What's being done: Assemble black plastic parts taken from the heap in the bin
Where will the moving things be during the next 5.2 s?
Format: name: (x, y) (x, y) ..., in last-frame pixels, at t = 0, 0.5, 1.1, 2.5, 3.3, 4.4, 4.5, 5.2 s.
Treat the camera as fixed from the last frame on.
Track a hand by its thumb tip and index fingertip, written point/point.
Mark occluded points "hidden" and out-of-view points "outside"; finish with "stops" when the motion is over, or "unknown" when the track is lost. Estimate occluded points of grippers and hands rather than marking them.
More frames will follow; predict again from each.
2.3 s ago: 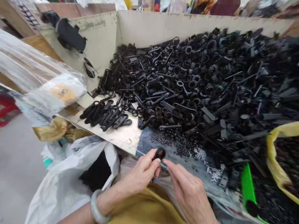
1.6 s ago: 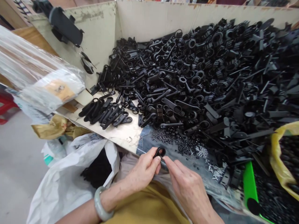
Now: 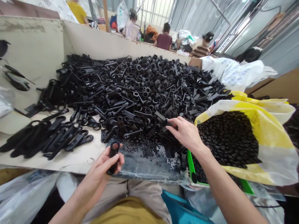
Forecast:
black ring-ended plastic lever: (113, 157) (123, 159) (108, 157) (124, 168) (132, 184) (62, 141) hidden hidden
thin metal pin tool: (170, 121) (145, 156) hidden hidden hidden (89, 133) (90, 130) (93, 111)
flat black plastic clip piece: (172, 124) (142, 158) (123, 157) (125, 170) (130, 187) hidden hidden hidden
left hand: (121, 153)/(121, 147) (125, 155)/(129, 149) (117, 154)/(115, 148) (128, 170)/(132, 156) (139, 195)/(142, 197) (61, 140)/(61, 133) (72, 141)/(67, 131) (71, 147)/(70, 137)
right hand: (169, 125)/(169, 122) (148, 155)/(144, 158) (124, 170)/(126, 155) (137, 184)/(127, 180) (134, 182)/(135, 164) (94, 133)/(92, 133) (87, 129)/(85, 126) (84, 126)/(80, 121)

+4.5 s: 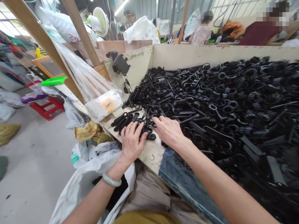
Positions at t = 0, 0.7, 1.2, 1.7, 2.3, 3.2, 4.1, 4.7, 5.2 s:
thin metal pin tool: (161, 129) (169, 114) (177, 102) (218, 119) (213, 138) (206, 164) (196, 153) (201, 187) (210, 183)
black ring-ended plastic lever: hidden hidden hidden hidden hidden hidden (187, 148) (177, 172) (171, 169)
left hand: (146, 133)/(143, 123) (143, 136)/(144, 129) (148, 115)/(145, 111) (158, 110)/(159, 101) (193, 121)/(198, 111) (150, 150)/(155, 148) (190, 156)/(185, 152) (174, 167)/(182, 167) (174, 175)/(166, 165)
right hand: (157, 127)/(154, 123) (152, 123)/(149, 118) (174, 112)/(169, 107) (226, 125)/(218, 114) (246, 141)/(243, 137) (209, 165)/(208, 165) (202, 155)/(198, 153) (206, 180)/(198, 170) (204, 185)/(204, 174)

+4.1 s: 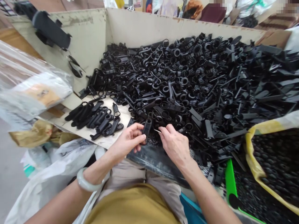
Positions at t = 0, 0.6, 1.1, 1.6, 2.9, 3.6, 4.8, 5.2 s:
thin metal pin tool: (158, 131) (160, 158) (166, 153) (143, 160) hidden hidden hidden hidden
black ring-ended plastic lever: (147, 129) (140, 153) (136, 151) (133, 149) (151, 170) (152, 173) (142, 176) (138, 181)
small black plastic ring insert: hidden hidden (162, 153) (152, 159) (156, 168) (157, 170) (147, 165) (146, 168)
left hand: (148, 135)/(146, 133) (137, 149)/(143, 147) (139, 155)/(132, 149) (134, 151)/(132, 152) (156, 175)/(159, 171) (158, 175)/(161, 175) (153, 178)/(154, 171) (151, 176)/(151, 175)
right hand: (162, 131)/(160, 131) (163, 152)/(158, 145) (162, 156)/(163, 147) (152, 161)/(150, 153) (162, 172)/(157, 164) (160, 175)/(158, 169) (152, 161)/(146, 157) (151, 169)/(144, 158)

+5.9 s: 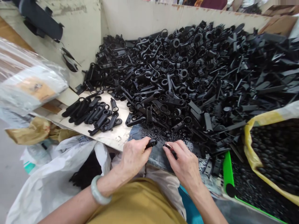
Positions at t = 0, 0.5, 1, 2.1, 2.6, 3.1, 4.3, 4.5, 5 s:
thin metal pin tool: hidden hidden hidden (168, 143) (170, 147) (171, 148) hidden hidden hidden
black ring-ended plastic lever: (150, 144) (151, 140) (138, 142) (139, 146) (140, 146) (141, 149) (148, 158) (149, 155) (151, 153)
small black plastic ring insert: (154, 142) (153, 140) (140, 139) (140, 141) (141, 142) (142, 144) (151, 149) (152, 147) (154, 147)
left hand: (148, 145)/(149, 147) (147, 141)/(149, 143) (151, 140)/(143, 147) (152, 143)/(146, 150) (152, 144)/(147, 152) (153, 147)/(147, 153) (158, 169)/(156, 161) (155, 169)/(156, 159) (152, 164)/(155, 162)
right hand: (167, 146)/(166, 145) (171, 146)/(168, 146) (162, 146)/(159, 146) (153, 144)/(152, 144) (155, 147)/(154, 146) (155, 148)/(155, 147) (162, 157)/(160, 156) (160, 157)/(158, 154) (156, 155)/(152, 157)

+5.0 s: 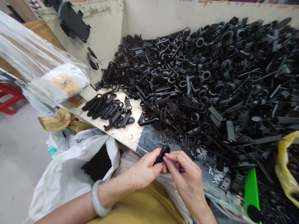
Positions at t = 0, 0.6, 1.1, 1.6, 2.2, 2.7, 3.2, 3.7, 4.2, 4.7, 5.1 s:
thin metal pin tool: hidden (160, 161) (162, 157) (161, 157) (166, 161) (171, 165) (212, 134) (170, 171) (182, 167) (193, 164) (187, 162)
black ring-ended plastic lever: (162, 155) (157, 152) (158, 152) (158, 152) (156, 151) (149, 145) (164, 154) (165, 162) (151, 135) (156, 142) (159, 143)
small black plastic ring insert: (166, 150) (160, 149) (160, 149) (160, 149) (158, 148) (152, 141) (168, 144) (171, 154) (151, 128) (153, 133) (156, 138)
flat black plastic clip piece: hidden hidden hidden hidden hidden hidden hidden (162, 173) (163, 148) stops
left hand: (163, 166)/(166, 165) (160, 155)/(158, 161) (160, 155)/(159, 161) (160, 155)/(158, 162) (159, 153)/(158, 159) (155, 150)/(153, 144) (172, 152)/(172, 147) (174, 164)/(172, 158) (169, 141)/(157, 134) (156, 143)/(159, 132) (164, 145)/(164, 136)
right hand: (168, 158)/(164, 160) (166, 164)/(159, 154) (172, 164)/(161, 157) (174, 163)/(161, 156) (173, 166)/(161, 155) (179, 170)/(171, 165) (221, 140)/(221, 145) (174, 171)/(167, 168) (172, 160)/(166, 156) (176, 157)/(170, 153) (172, 155)/(168, 154)

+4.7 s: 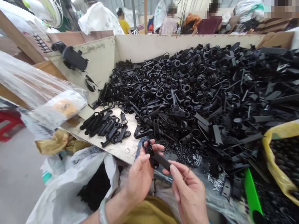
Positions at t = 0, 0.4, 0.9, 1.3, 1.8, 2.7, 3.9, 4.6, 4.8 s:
thin metal pin tool: (188, 172) (182, 170) (178, 169) (174, 168) (172, 174) (134, 128) (147, 182) (184, 129) (183, 140)
black ring-ended plastic lever: (150, 153) (154, 155) (155, 155) (163, 170) (162, 174) (115, 127) hidden hidden hidden
small black plastic ring insert: (147, 145) (151, 150) (153, 148) (165, 164) (165, 171) hidden hidden hidden hidden
flat black plastic clip piece: (162, 161) (160, 160) (159, 162) (160, 174) (159, 177) hidden hidden hidden hidden
black ring-ended plastic lever: (123, 118) (123, 118) (123, 118) (123, 118) (123, 118) (123, 118) (135, 179) (153, 177) (156, 177)
small black plastic ring insert: hidden hidden hidden hidden hidden hidden hidden (184, 124) (185, 144)
left hand: (150, 154)/(153, 144) (159, 156)/(158, 147) (159, 156)/(161, 151) (167, 184)/(157, 149) (158, 185)/(163, 161) (118, 131)/(114, 121) (145, 165)/(153, 164) (162, 171)/(165, 161) (165, 169)/(167, 164)
right hand: (170, 166)/(167, 164) (166, 165)/(165, 165) (162, 167)/(166, 171) (163, 171)/(165, 174) (158, 176)/(160, 179) (133, 132)/(132, 130) (147, 173)/(150, 174) (189, 129)/(186, 129) (189, 146)/(183, 142)

